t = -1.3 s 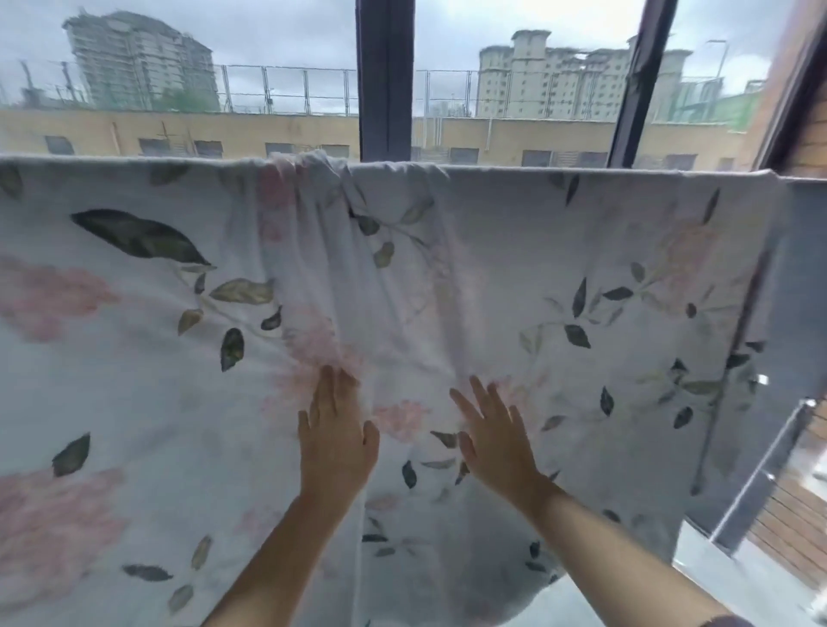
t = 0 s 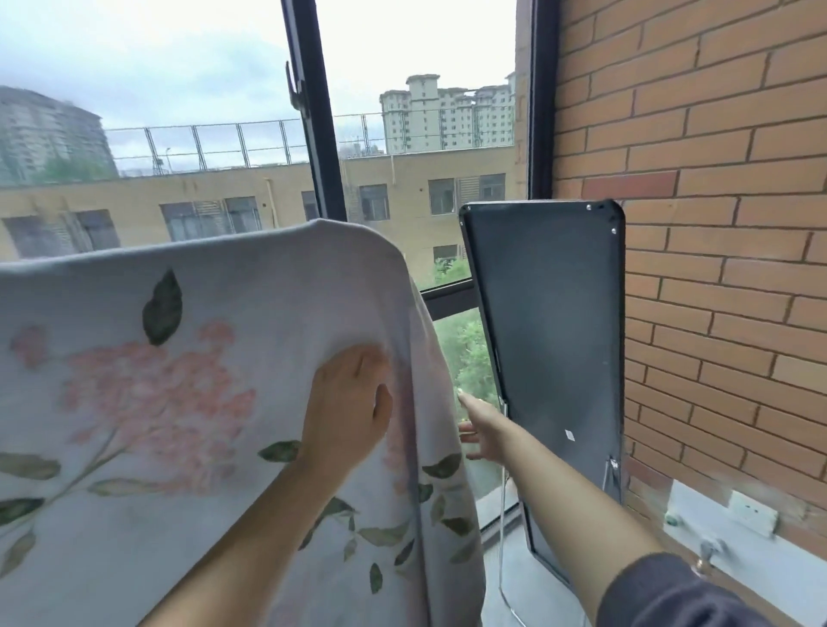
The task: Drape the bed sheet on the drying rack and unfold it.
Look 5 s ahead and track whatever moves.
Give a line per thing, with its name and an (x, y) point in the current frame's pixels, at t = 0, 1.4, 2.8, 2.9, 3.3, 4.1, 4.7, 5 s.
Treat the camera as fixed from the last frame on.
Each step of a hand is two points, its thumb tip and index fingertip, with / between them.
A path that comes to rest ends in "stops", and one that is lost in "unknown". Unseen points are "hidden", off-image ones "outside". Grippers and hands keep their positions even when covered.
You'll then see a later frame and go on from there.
white floral bed sheet: (220, 427) (463, 395) (327, 426) (305, 431) (102, 515) outside outside outside
left hand: (375, 387)/(382, 376) (388, 223)/(373, 231) (279, 230)/(264, 243) (262, 232)/(248, 246) outside outside unknown
right hand: (454, 391)/(453, 407) (621, 240)/(616, 241) (429, 285)/(416, 266) (356, 245)/(347, 214) (294, 220)/(307, 245) outside outside outside

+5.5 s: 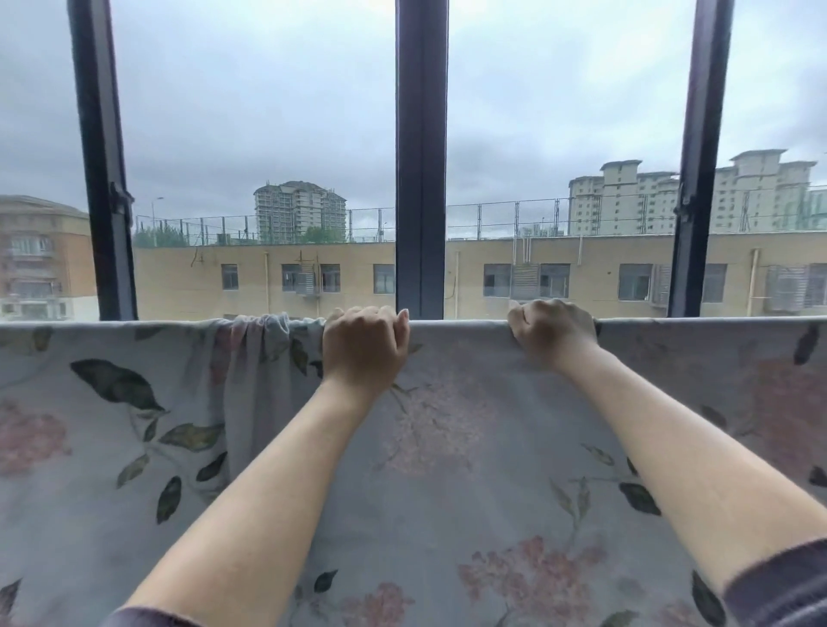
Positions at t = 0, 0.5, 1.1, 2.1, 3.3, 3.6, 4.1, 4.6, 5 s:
white floral bed sheet: (420, 472) (502, 458) (619, 459) (635, 454) (659, 460) (584, 472) (414, 482) (355, 484) (350, 491)
left hand: (400, 314)/(382, 343) (488, 299)/(465, 331) (604, 302)/(577, 327) (620, 302)/(595, 333) (644, 309)/(618, 321) (545, 318)/(519, 333) (282, 318)/(269, 340) (266, 318)/(254, 342) (197, 312)/(189, 337)
right hand: (512, 299)/(526, 321) (560, 297)/(578, 326) (684, 299)/(691, 328) outside (819, 304)/(806, 291) (608, 308)/(605, 322) (522, 304)/(540, 332) (357, 307)/(376, 337) (358, 304)/(380, 342)

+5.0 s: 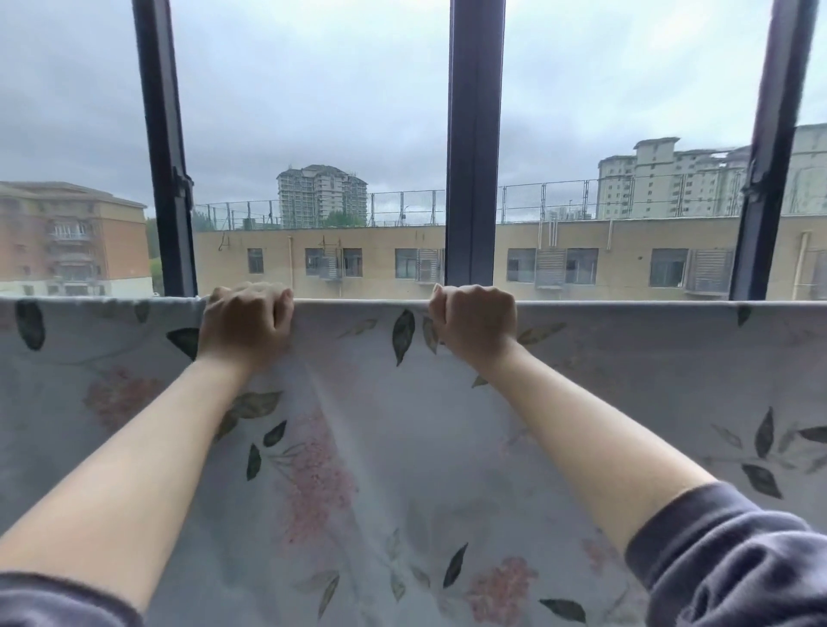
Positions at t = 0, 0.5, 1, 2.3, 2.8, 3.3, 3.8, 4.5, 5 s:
white floral bed sheet: (433, 465) (405, 460) (313, 468) (225, 493) (204, 508) (187, 495) (162, 501) (129, 470) (91, 459)
left hand: (284, 291)/(274, 314) (252, 283)/(249, 310) (131, 287)/(132, 309) outside outside outside outside outside outside
right hand: (439, 283)/(455, 323) (377, 283)/(396, 301) (281, 282)/(309, 318) (5, 296)/(43, 304) outside/(16, 304) outside/(13, 305) outside/(17, 303) outside/(35, 299) outside/(20, 307)

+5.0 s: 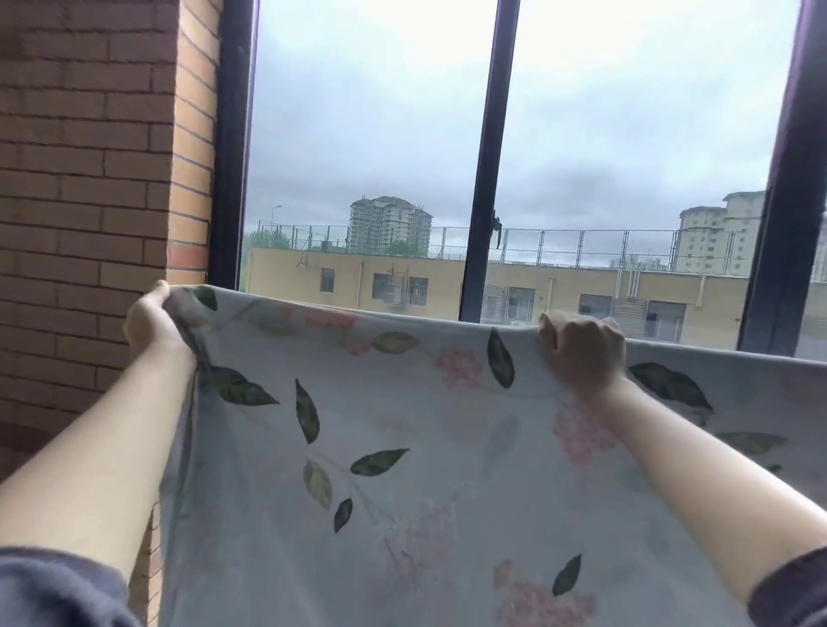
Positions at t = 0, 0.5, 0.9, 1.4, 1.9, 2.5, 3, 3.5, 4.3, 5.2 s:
white floral bed sheet: (504, 478) (531, 501) (516, 492) (503, 489) (528, 526) (676, 602) outside outside stops
left hand: (167, 277)/(179, 285) (211, 368)/(214, 376) (178, 311)/(178, 310) (178, 280)/(182, 284) (198, 315)/(207, 300) (200, 495)/(213, 463) outside outside outside outside
right hand: (549, 314)/(556, 340) (564, 322)/(571, 346) (565, 323)/(570, 348) (560, 321)/(563, 344) (517, 396)/(500, 355) outside/(529, 603) outside outside outside outside

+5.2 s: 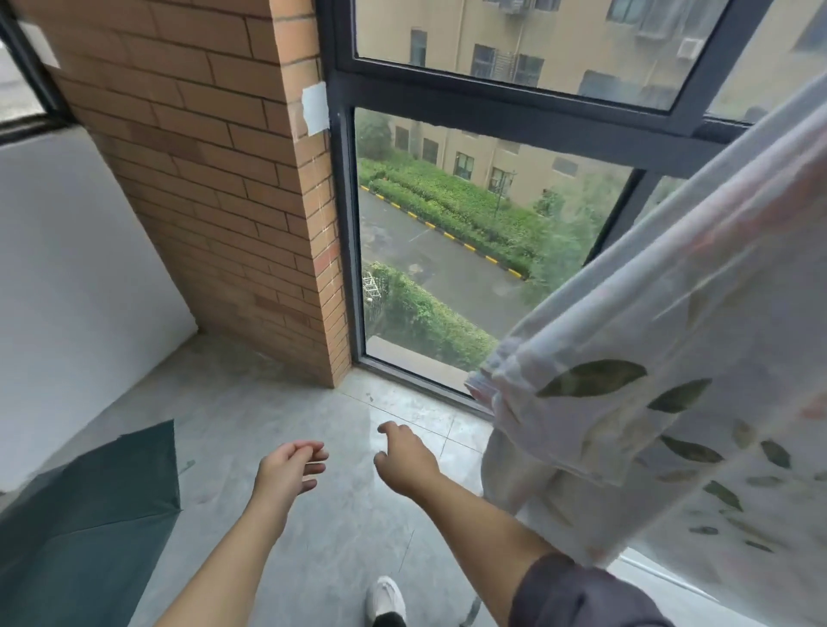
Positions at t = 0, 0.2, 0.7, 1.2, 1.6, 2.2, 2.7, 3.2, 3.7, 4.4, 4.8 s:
white floral bed sheet: (698, 401) (698, 401) (698, 401) (698, 401) (698, 401) (654, 446) (684, 472) (649, 508) (609, 540) (582, 580) (609, 564)
left hand: (306, 452)/(321, 449) (278, 394)/(291, 389) (336, 272)/(345, 271) (462, 297)/(470, 298) (505, 377)/(510, 381) (529, 455)/(533, 463) (550, 470)/(546, 479) (501, 443)/(499, 436) (478, 452)/(473, 445) (454, 457)/(448, 457) (488, 445)/(491, 449)
right hand: (385, 450)/(383, 425) (364, 374)/(365, 358) (398, 270)/(403, 256) (518, 342)/(528, 339) (553, 423)/(564, 431) (576, 444)/(585, 441) (616, 448)/(611, 446) (557, 476)/(554, 490) (523, 481)/(517, 480) (496, 490)/(497, 484) (522, 464)/(528, 464)

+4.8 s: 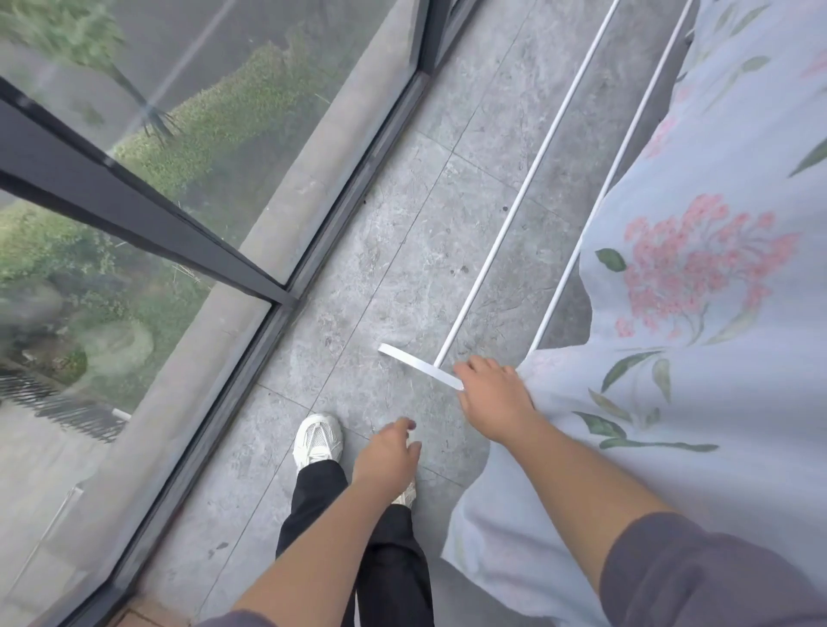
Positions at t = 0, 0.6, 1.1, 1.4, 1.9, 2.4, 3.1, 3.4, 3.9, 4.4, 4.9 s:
white floral bed sheet: (698, 349) outside outside outside outside outside outside hidden hidden hidden hidden
left hand: (416, 437)/(413, 421) (330, 305)/(305, 234) unknown
right hand: (463, 385)/(454, 366) (461, 170)/(480, 99) unknown

